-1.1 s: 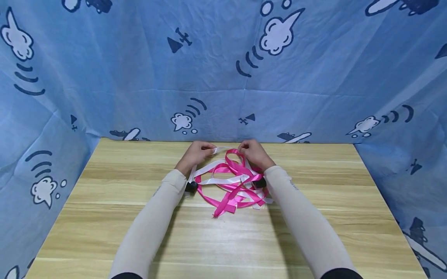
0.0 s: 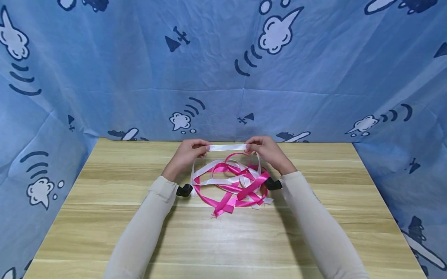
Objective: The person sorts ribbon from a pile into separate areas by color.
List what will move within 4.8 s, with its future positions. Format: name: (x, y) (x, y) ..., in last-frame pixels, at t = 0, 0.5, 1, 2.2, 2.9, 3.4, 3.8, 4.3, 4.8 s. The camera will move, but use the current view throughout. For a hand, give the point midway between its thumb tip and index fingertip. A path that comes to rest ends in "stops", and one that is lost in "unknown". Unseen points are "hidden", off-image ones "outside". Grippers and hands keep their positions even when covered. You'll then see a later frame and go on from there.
left hand: (218, 147) (212, 147) (204, 145) (180, 146) (161, 145) (158, 142) (159, 140) (160, 140) (163, 139)
right hand: (253, 146) (262, 144) (273, 143) (288, 145) (297, 146) (304, 145) (306, 144) (309, 143) (308, 140)

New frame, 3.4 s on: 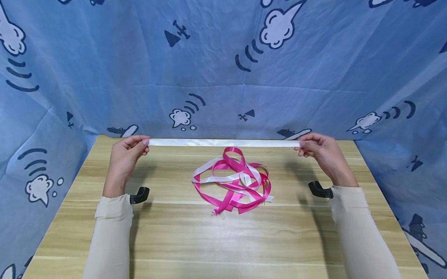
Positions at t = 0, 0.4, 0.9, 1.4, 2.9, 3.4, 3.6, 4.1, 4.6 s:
left hand: (157, 140) (159, 138) (160, 137) (163, 137) (176, 140) (178, 141) (177, 141) (175, 142) (168, 143)

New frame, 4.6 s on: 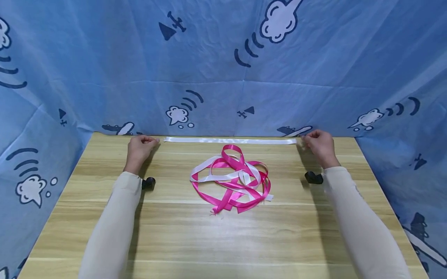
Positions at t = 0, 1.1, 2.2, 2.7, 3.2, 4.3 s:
left hand: (165, 141) (187, 145) (206, 158) (209, 164) (208, 163) (204, 160)
right hand: (310, 137) (263, 138) (219, 152) (224, 155) (221, 159) (225, 154)

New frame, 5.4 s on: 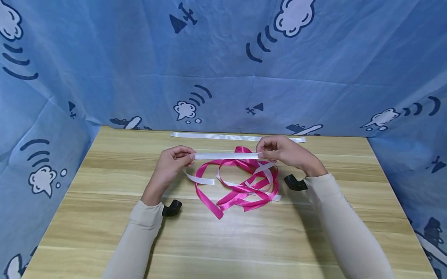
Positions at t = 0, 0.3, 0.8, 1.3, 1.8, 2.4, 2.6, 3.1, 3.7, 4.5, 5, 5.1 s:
white satin ribbon: (227, 156) (229, 155) (234, 152) (235, 148) (237, 145) stops
left hand: (202, 155) (199, 153) (190, 150) (178, 145) (165, 143) (155, 141) (153, 141) (148, 142) (152, 138) (164, 134) (171, 137) (171, 137)
right hand: (266, 155) (274, 155) (294, 152) (310, 148) (325, 144) (334, 144) (337, 143) (343, 143) (343, 140) (328, 141) (324, 142) (323, 143)

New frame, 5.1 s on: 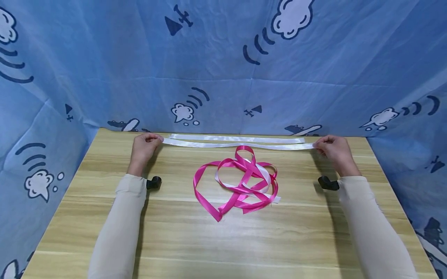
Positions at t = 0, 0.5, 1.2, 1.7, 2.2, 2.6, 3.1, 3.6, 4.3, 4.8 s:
left hand: (170, 139) (171, 137) (172, 140) (168, 140) (172, 136) (186, 137) (200, 141) (213, 145) (230, 151) (238, 150)
right hand: (322, 143) (322, 143) (321, 146) (330, 145) (331, 144) (320, 144) (304, 147) (291, 148) (268, 154) (259, 155)

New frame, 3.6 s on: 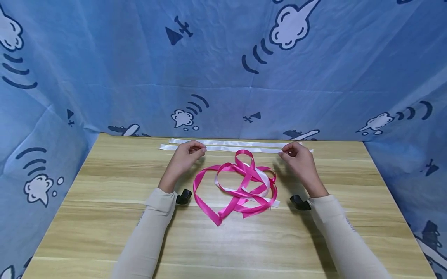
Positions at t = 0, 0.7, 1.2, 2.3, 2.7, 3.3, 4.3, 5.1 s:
pink satin ribbon: (244, 153) (244, 153) (244, 152) (244, 154) (244, 164) (244, 170) (242, 177) (241, 175)
left hand: (213, 150) (229, 156) (238, 155) (245, 159) (242, 165) (234, 169) (220, 176) (200, 174)
right hand: (289, 152) (267, 158) (258, 159) (258, 160) (264, 165) (269, 171) (278, 176) (296, 171)

